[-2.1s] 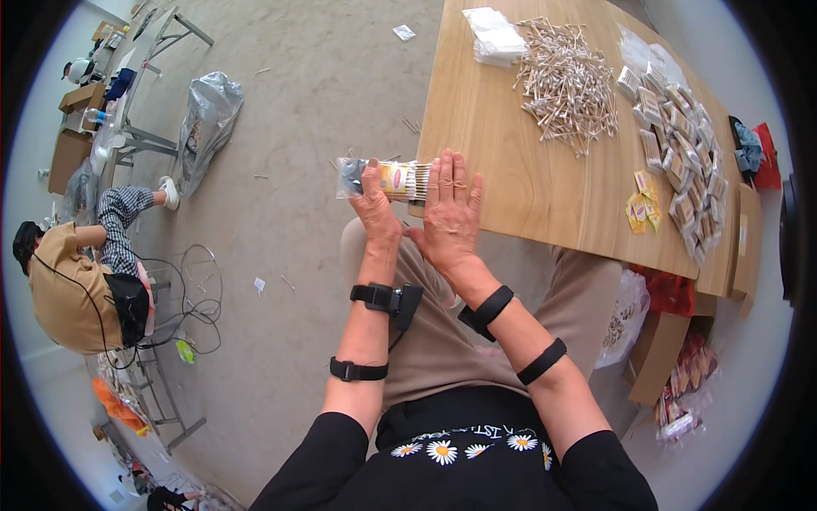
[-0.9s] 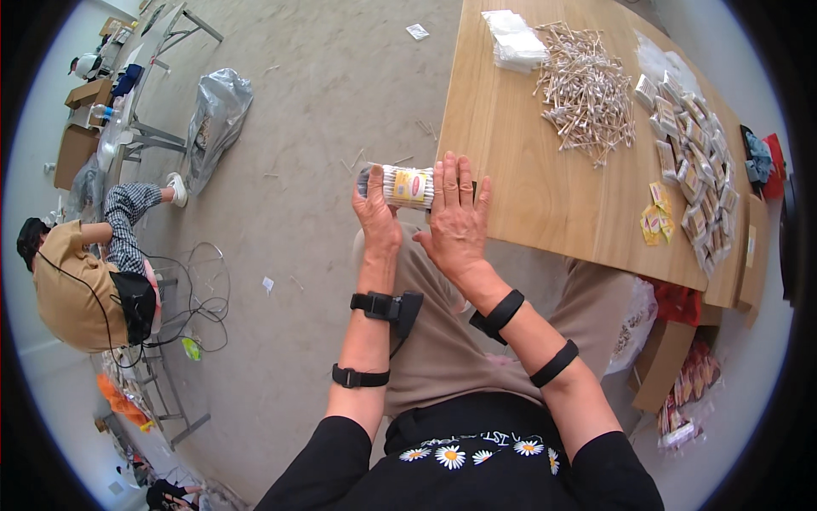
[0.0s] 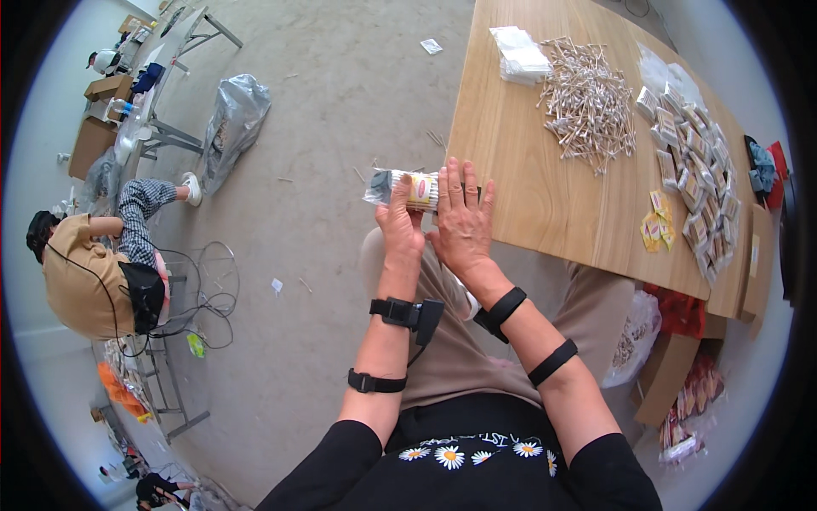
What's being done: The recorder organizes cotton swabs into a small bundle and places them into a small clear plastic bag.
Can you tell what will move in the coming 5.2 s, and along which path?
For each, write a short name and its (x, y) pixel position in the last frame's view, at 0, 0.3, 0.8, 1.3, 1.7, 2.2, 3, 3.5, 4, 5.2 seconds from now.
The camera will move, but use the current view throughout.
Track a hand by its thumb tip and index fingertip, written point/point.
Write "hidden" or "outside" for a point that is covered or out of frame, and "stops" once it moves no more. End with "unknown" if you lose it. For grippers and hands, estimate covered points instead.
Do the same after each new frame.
small clear plastic bag with yellow label: (397, 188) (401, 187) (401, 188) (401, 189) (403, 190) (373, 186) (341, 279) (374, 329) (368, 309) (385, 295)
small bundle of cotton swabs: (423, 190) (419, 189) (421, 190) (411, 190) (404, 190) (373, 186) (341, 279) (374, 329) (363, 310) (379, 296)
left hand: (404, 178)/(401, 177) (415, 177)/(411, 178) (406, 170)/(402, 174) (411, 174)/(409, 177) (411, 175)/(411, 175) (378, 172)/(380, 172) (338, 247)/(360, 255) (378, 300)/(401, 306) (348, 269)/(375, 306) (369, 267)/(384, 268)
right hand: (432, 232)/(445, 172) (437, 214)/(446, 169) (441, 237)/(452, 177) (436, 223)/(440, 177) (428, 217)/(426, 176) (398, 214)/(393, 173) (385, 283)/(397, 278) (437, 327)/(450, 325) (426, 343)/(437, 340) (449, 304)/(447, 307)

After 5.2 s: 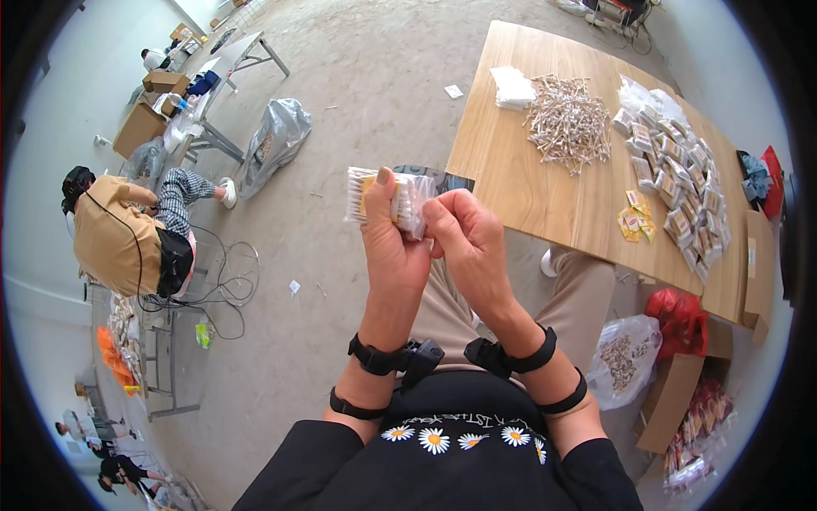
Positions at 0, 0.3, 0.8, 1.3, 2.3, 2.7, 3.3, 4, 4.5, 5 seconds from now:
small clear plastic bag with yellow label: (388, 201) (386, 201) (391, 201) (391, 203) (447, 227) (473, 232) (474, 240) (471, 245) (482, 237) (504, 214)
small bundle of cotton swabs: (384, 201) (384, 201) (388, 201) (388, 203) (447, 228) (473, 235) (475, 241) (471, 246) (483, 238) (504, 216)
left hand: (381, 174)/(390, 185) (372, 171)/(386, 192) (377, 175)/(393, 189) (379, 178)/(397, 191) (442, 226)/(447, 187) (449, 212)/(435, 187) (461, 222)/(459, 198) (476, 235)/(478, 204) (469, 225)/(465, 199) (481, 223)/(476, 195)
right hand: (431, 211)/(431, 221) (426, 221)/(430, 223) (426, 219)/(434, 220) (426, 216)/(429, 222) (466, 232)/(477, 233) (455, 252)/(462, 233) (463, 258)/(477, 254) (462, 264)/(474, 259) (476, 257)/(483, 253) (493, 229)/(495, 215)

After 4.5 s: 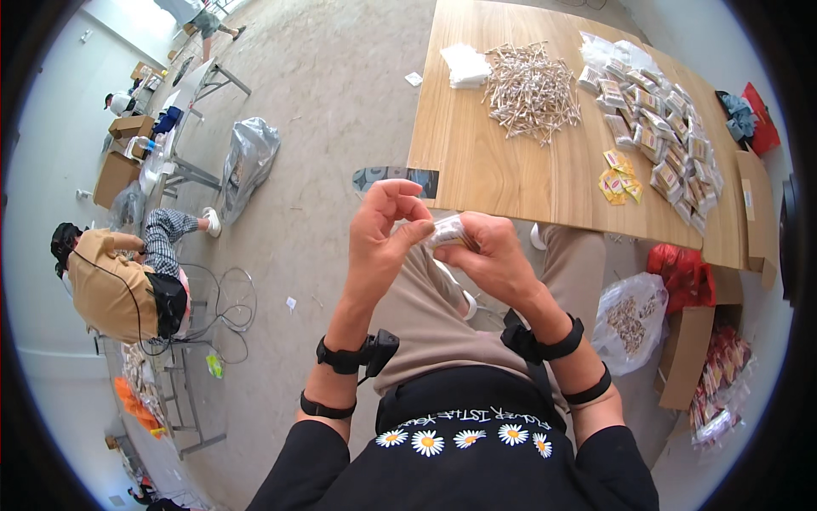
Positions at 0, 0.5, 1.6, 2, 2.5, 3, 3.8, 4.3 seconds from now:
small clear plastic bag with yellow label: (447, 233) (467, 205) hidden hidden (499, 193) (482, 185) (509, 190) (486, 208)
small bundle of cotton swabs: (448, 234) (467, 206) hidden hidden (499, 193) (482, 185) (509, 190) (486, 208)
left hand: (430, 223)/(421, 197) (443, 218)/(435, 190) (467, 261)/(467, 249) (468, 256)/(468, 245) (472, 222)/(473, 208) (478, 198)/(472, 188) (425, 243)/(424, 237) (435, 234)/(432, 221)
right hand: (444, 255)/(453, 248) (458, 223)/(458, 207) (524, 170)/(532, 158) (510, 165)/(518, 156) (529, 165)/(505, 172) (521, 156)/(473, 158) (502, 174)/(503, 161) (507, 172)/(481, 181)

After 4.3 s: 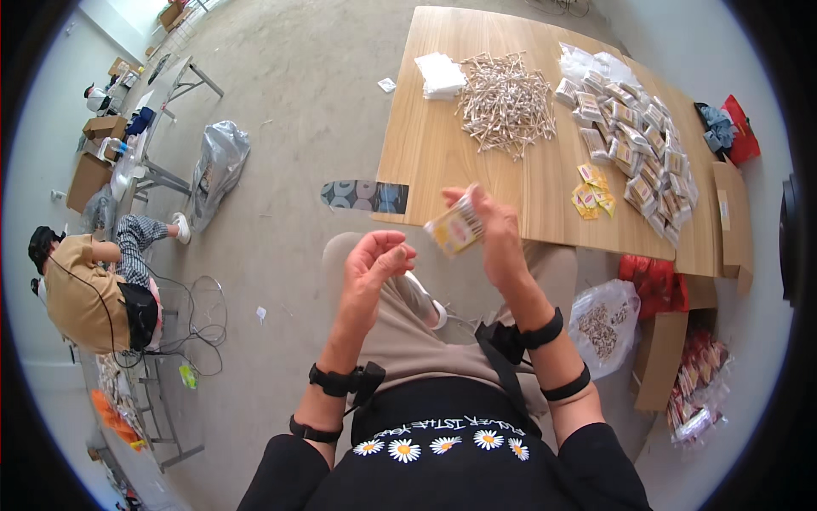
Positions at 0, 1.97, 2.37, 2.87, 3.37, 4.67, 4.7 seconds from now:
small clear plastic bag with yellow label: (457, 226) (497, 246) (633, 191) (648, 196) (638, 192) hidden hidden
small bundle of cotton swabs: (457, 226) (497, 246) (633, 191) (648, 196) (638, 192) hidden hidden
left hand: (404, 253)/(402, 239) (430, 235)/(426, 240) (433, 250)/(428, 251) (429, 255)/(425, 255) (421, 260)/(416, 259) (243, 288)/(241, 293) (241, 291)/(239, 296)
right hand: (480, 191)/(453, 199) (519, 241)/(512, 241) (646, 194)/(648, 200) (640, 191)/(643, 192) (640, 195)/(642, 192) (595, 447)/(597, 448) (595, 450)/(595, 453)

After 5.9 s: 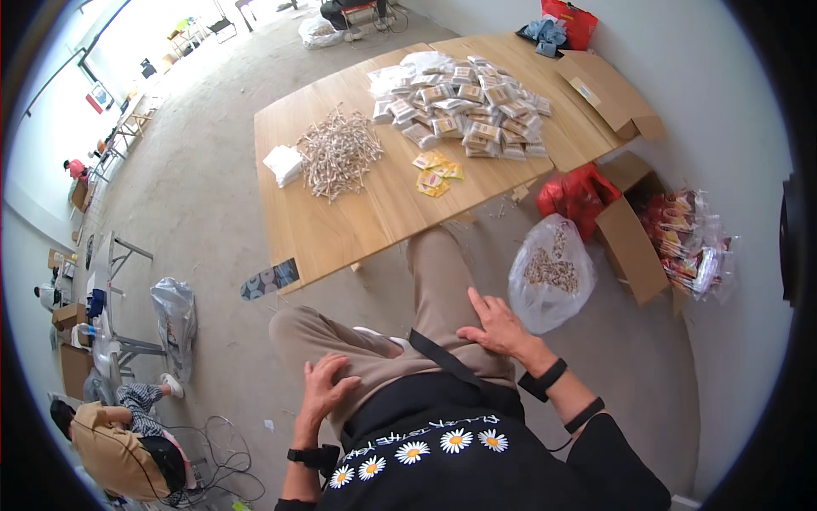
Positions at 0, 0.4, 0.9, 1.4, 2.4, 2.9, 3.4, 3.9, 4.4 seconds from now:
left hand: (353, 380)/(342, 360) (433, 371)/(446, 349) (506, 377)/(510, 368) (518, 387)/(515, 370) (513, 377)/(516, 368) (506, 399)/(511, 390) (508, 391)/(506, 373) (521, 399)/(516, 377) (519, 397)/(520, 391)
right hand: (461, 332)/(477, 291) (518, 382)/(523, 378) (527, 386)/(530, 384) (532, 387)/(530, 381) (526, 412)/(528, 416) (525, 401)/(521, 402) (522, 398)/(520, 391) (521, 398)/(521, 389) (525, 412)/(522, 407)

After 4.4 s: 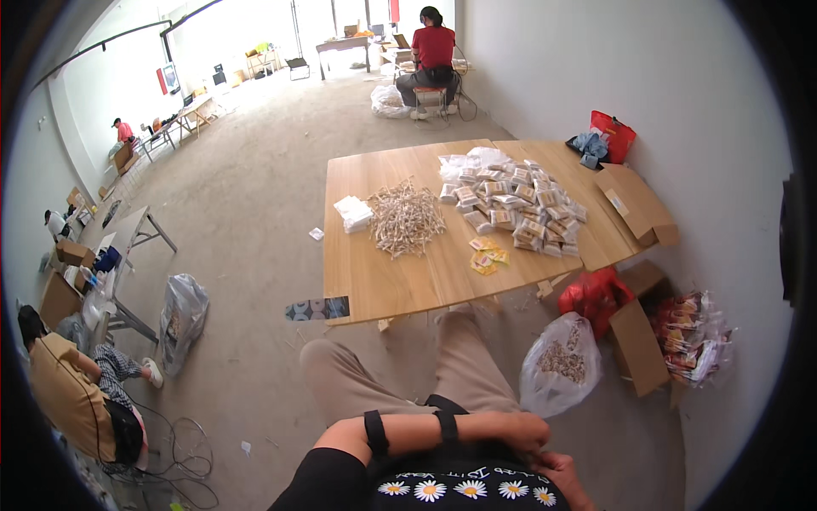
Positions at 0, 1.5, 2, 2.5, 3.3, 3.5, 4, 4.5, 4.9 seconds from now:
white tissue: hidden hidden hidden hidden (502, 324) (479, 317) (464, 317) (447, 320) (451, 364)
left hand: (530, 453)/(530, 450) (503, 409)/(509, 405) (505, 410)/(505, 405) (507, 417)/(514, 408) (487, 311)/(498, 304) (467, 316)/(468, 302) (467, 325)/(472, 301) (439, 308)/(438, 288) (413, 330)/(409, 314)
right hand: (533, 468)/(530, 465) (518, 422)/(528, 411) (517, 421)/(529, 413) (519, 442)/(538, 427) (529, 324)/(529, 325) (514, 309)/(518, 313) (471, 327)/(464, 317) (461, 343)/(459, 329) (466, 352)/(450, 339)

